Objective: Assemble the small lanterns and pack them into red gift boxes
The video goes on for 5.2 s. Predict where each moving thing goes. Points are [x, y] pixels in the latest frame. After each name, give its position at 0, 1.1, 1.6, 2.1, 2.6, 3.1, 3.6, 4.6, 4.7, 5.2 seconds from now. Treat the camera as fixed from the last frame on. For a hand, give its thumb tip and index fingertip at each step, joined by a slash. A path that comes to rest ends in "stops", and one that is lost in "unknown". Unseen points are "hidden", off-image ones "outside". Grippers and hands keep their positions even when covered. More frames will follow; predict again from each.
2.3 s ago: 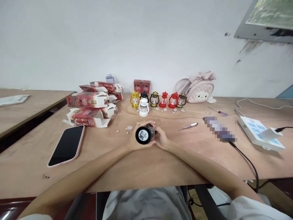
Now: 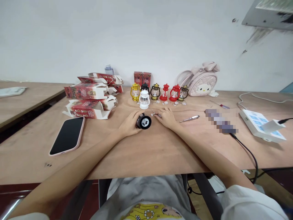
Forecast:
silver button battery: [153, 114] [152, 115] [146, 123] [144, 124] hidden hidden hidden hidden hidden hidden
silver button battery: [117, 121] [117, 121] [117, 121] [117, 121] [117, 121] [137, 116] [156, 111] hidden hidden [153, 113]
right hand: [155, 115]/[154, 114] [154, 116]/[153, 117] [149, 123]/[146, 124] [148, 125]/[144, 125] [163, 110]/[160, 109] [164, 115]/[157, 114] [158, 113]/[156, 112] [159, 115]/[156, 112] [160, 116]/[157, 112] [156, 114]/[157, 111]

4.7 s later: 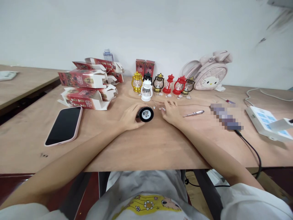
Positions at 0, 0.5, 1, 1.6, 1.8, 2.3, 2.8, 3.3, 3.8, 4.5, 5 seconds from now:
silver button battery: hidden [157, 106] [149, 114] [150, 116] [150, 115] hidden hidden hidden hidden hidden hidden
right hand: [162, 109]/[159, 105] [159, 107]/[160, 104] [152, 115]/[152, 116] [152, 116]/[152, 117] [152, 116]/[150, 118] [151, 120]/[147, 121] [152, 119]/[150, 121] [152, 119]/[148, 120] [157, 113]/[155, 107] [165, 109]/[160, 107] [165, 111]/[161, 105]

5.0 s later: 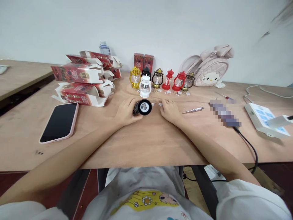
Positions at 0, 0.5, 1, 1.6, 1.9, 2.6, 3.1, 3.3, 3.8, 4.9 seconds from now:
white battery cover: [161, 105] [159, 105] [156, 107] [155, 103] [152, 106] [149, 108] [147, 109] [147, 109] [147, 108] [146, 111]
right hand: [163, 107]/[159, 102] [160, 104]/[158, 102] [154, 110]/[152, 106] [155, 104]/[155, 105] [151, 109]/[153, 111] [151, 113]/[147, 112] [149, 115]/[144, 114] [151, 111]/[149, 110] [151, 113]/[146, 111] [150, 116]/[146, 116]

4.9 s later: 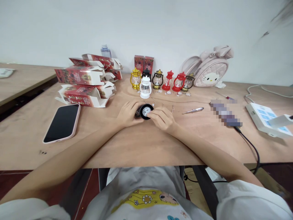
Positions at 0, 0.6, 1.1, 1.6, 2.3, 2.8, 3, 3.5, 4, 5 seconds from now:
black mini lantern: [145, 111] [145, 112] [145, 113] [142, 106] [140, 106] [140, 106] [140, 106] [131, 98] [130, 98] [139, 105]
white battery cover: [146, 111] [147, 112] [147, 113] [143, 106] [141, 106] [141, 106] [141, 106] [131, 98] [130, 97] [140, 105]
left hand: [144, 117]/[145, 105] [143, 118]/[146, 104] [145, 117]/[145, 105] [140, 113]/[141, 96] [141, 114]/[139, 104] [141, 113]/[139, 105] [141, 112]/[139, 106] [136, 104]/[131, 98] [136, 106]/[128, 98] [138, 111]/[139, 101]
right hand: [151, 116]/[146, 116] [147, 115]/[149, 104] [146, 116]/[146, 107] [162, 105]/[158, 101] [156, 109]/[154, 108] [156, 109]/[153, 107] [156, 110]/[153, 105] [156, 110]/[153, 107] [156, 111]/[155, 112] [154, 111]/[152, 110]

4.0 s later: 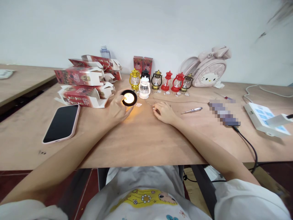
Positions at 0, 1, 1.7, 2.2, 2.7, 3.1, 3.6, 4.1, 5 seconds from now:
black mini lantern: [129, 98] [138, 105] [139, 106] [139, 106] [139, 106] [140, 106] [140, 107] [140, 107] [142, 108]
white battery cover: [129, 98] [139, 105] [139, 106] [140, 106] [140, 106] [140, 106] [140, 107] [141, 106] [145, 109]
left hand: [135, 106]/[127, 98] [137, 112]/[138, 101] [138, 112]/[138, 102] [137, 112]/[138, 102] [138, 112]/[139, 102] [138, 112]/[139, 102] [138, 113]/[139, 102] [138, 112]/[139, 102] [138, 113]/[144, 103]

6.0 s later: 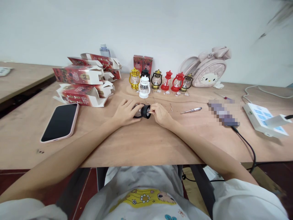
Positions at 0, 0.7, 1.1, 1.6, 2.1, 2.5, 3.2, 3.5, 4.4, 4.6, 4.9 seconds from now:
black mini lantern: [142, 111] [142, 110] [142, 111] [142, 111] [142, 112] [141, 112] [141, 109] [141, 108] [140, 106] [139, 101] [137, 97]
left hand: [141, 116]/[143, 107] [140, 115]/[142, 105] [141, 115]/[142, 106] [141, 115]/[142, 106] [141, 116]/[142, 107] [142, 116]/[143, 108] [139, 113]/[140, 100] [139, 113]/[141, 103] [143, 115]/[140, 99] [143, 112]/[142, 103] [139, 104]/[134, 96]
right hand: [150, 111]/[149, 113] [152, 113]/[148, 113] [152, 111]/[148, 112] [151, 112]/[148, 113] [152, 112]/[148, 114] [152, 111]/[148, 113] [150, 113]/[147, 103] [150, 112]/[146, 102] [146, 112]/[146, 107] [144, 115]/[144, 109] [159, 107]/[160, 102]

